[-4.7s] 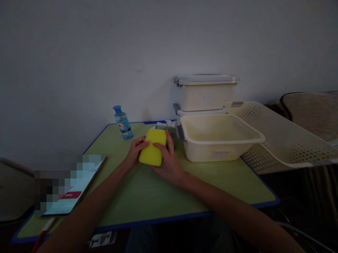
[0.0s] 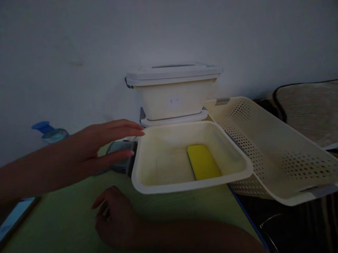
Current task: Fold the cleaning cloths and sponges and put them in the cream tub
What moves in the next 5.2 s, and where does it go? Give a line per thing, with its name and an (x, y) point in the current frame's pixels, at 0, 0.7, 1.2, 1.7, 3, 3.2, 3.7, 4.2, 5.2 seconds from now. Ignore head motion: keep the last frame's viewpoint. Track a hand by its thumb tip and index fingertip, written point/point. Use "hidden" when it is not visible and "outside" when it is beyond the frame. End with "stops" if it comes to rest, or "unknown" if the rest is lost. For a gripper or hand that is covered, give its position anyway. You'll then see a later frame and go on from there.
grey-green cleaning cloth: (119, 153) (128, 159) (108, 166) (105, 171) (114, 183) (110, 184) (98, 181) (86, 162) (63, 167)
left hand: (131, 150)/(143, 136) (122, 175)/(125, 166) (106, 169)/(101, 170) (107, 173)/(109, 173) (104, 170)/(110, 165) (103, 171)/(109, 163) (91, 169)/(99, 160) (90, 166)/(83, 153) (126, 154)/(137, 144)
right hand: (101, 220)/(94, 209) (102, 218)/(92, 216) (103, 206)/(99, 200) (101, 189)/(106, 184) unknown

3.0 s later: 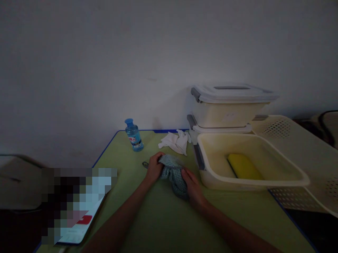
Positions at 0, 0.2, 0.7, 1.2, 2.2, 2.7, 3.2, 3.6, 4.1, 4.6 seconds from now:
grey-green cleaning cloth: (174, 174) (174, 174) (166, 169) (148, 153) (145, 152) stops
white fabric glove: (168, 141) (168, 141) (168, 141) (168, 141) (171, 138) (176, 167) (172, 172) (171, 180) (173, 183) (178, 181)
left hand: (163, 162)/(167, 159) (161, 163)/(166, 158) (153, 159)/(157, 154) (150, 157)/(143, 146) (172, 153)/(180, 146) (171, 164)/(178, 159) (161, 162)/(169, 156) (156, 162)/(165, 154) (164, 161)/(168, 155) (167, 183)/(180, 173)

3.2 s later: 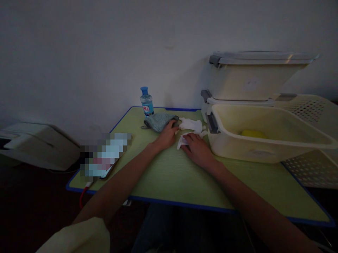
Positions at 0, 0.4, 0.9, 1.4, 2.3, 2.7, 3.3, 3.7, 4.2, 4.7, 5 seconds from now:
white fabric glove: (183, 141) (182, 147) (183, 147) (187, 144) (167, 144) (166, 150) (165, 158) (168, 155) (166, 154) (166, 158) (167, 163)
left hand: (173, 133)/(180, 129) (168, 132)/(177, 126) (176, 132)/(180, 127) (179, 146)/(192, 138) (166, 131)/(173, 128) (165, 131)/(171, 136) (177, 140)/(183, 140) (185, 153)/(188, 140) (180, 145)/(180, 132) (183, 156)/(187, 142) (189, 160)/(188, 141)
right hand: (183, 145)/(182, 138) (187, 150)/(177, 146) (180, 145)/(183, 145) (187, 137)/(193, 141) (178, 153)/(177, 156) (176, 164)/(170, 165) (171, 176)/(172, 175) (169, 180)/(169, 178) (170, 176)/(171, 175) (173, 156)/(172, 158) (184, 138)/(181, 136)

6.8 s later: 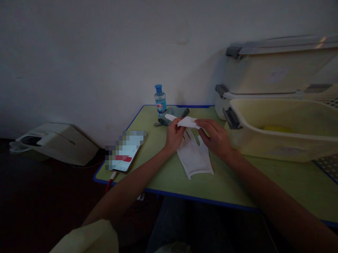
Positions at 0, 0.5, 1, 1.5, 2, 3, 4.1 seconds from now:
white fabric glove: (187, 123) (194, 128) (194, 137) (193, 131) (200, 134) (210, 131) (200, 130)
left hand: (186, 124)/(187, 121) (190, 127)/(187, 122) (194, 126)/(194, 127) (194, 124)/(193, 128) (194, 124)/(198, 133) (197, 132)/(197, 130) (182, 119)/(183, 119)
right hand: (199, 128)/(193, 124) (209, 125)/(198, 118) (203, 129)/(197, 125) (203, 125)/(205, 123) (214, 121)/(216, 122) (214, 112)/(223, 108) (213, 119)/(216, 121)

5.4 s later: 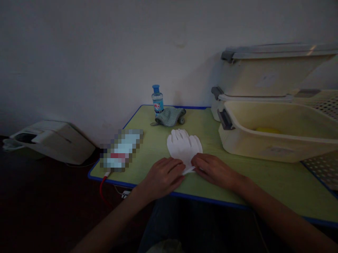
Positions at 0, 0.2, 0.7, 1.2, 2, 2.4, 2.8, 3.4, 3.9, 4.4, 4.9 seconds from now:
white fabric glove: hidden hidden hidden hidden (185, 165) (185, 161) (189, 125) (196, 111) (196, 117) (195, 120) (196, 129)
white fabric glove: (185, 149) (185, 149) (183, 147) (181, 146) (178, 149) (180, 149) hidden hidden hidden hidden hidden
left hand: (183, 176)/(185, 168) (183, 174)/(184, 175) (188, 177)/(191, 171) (182, 169)/(185, 169) (179, 165)/(182, 165) (176, 156)/(177, 157) (184, 105)/(183, 109) (191, 90)/(187, 93) (189, 98)/(183, 98) (187, 99)/(184, 90) (189, 98)/(184, 93)
right hand: (194, 166)/(194, 169) (194, 166)/(193, 169) (194, 170)/(190, 170) (201, 165)/(188, 165) (194, 164)/(193, 164) (196, 156)/(198, 157) (205, 109)/(208, 111) (214, 93)/(216, 98) (212, 98)/(215, 101) (212, 98)/(221, 100) (215, 99)/(224, 93)

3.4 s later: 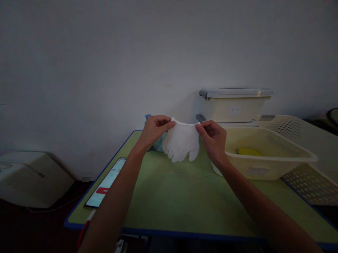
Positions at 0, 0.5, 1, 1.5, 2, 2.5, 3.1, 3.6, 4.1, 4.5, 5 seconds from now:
white fabric glove: (182, 141) (183, 145) (182, 149) (183, 157) hidden hidden hidden hidden hidden hidden hidden
white fabric glove: hidden hidden hidden hidden (187, 158) (187, 182) (182, 176) stops
left hand: (177, 123)/(174, 125) (176, 129)/(171, 128) (175, 130)/(171, 122) (176, 130)/(171, 126) (172, 167)/(177, 167) (178, 190)/(186, 191) (215, 218)/(217, 191) (215, 218)/(217, 193) (213, 213)/(216, 195) (214, 213)/(217, 195) (215, 215)/(218, 197)
right hand: (195, 125)/(198, 129) (194, 129)/(197, 131) (194, 129)/(201, 131) (196, 131)/(202, 127) (201, 170)/(195, 171) (207, 189)/(199, 192) (179, 161)/(178, 160) (179, 167)/(177, 163) (180, 167)/(173, 166) (180, 171)/(174, 174) (180, 176)/(178, 181)

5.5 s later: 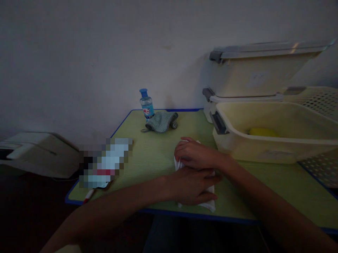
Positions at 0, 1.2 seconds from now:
right hand: (183, 159)/(181, 165) (175, 155)/(174, 143)

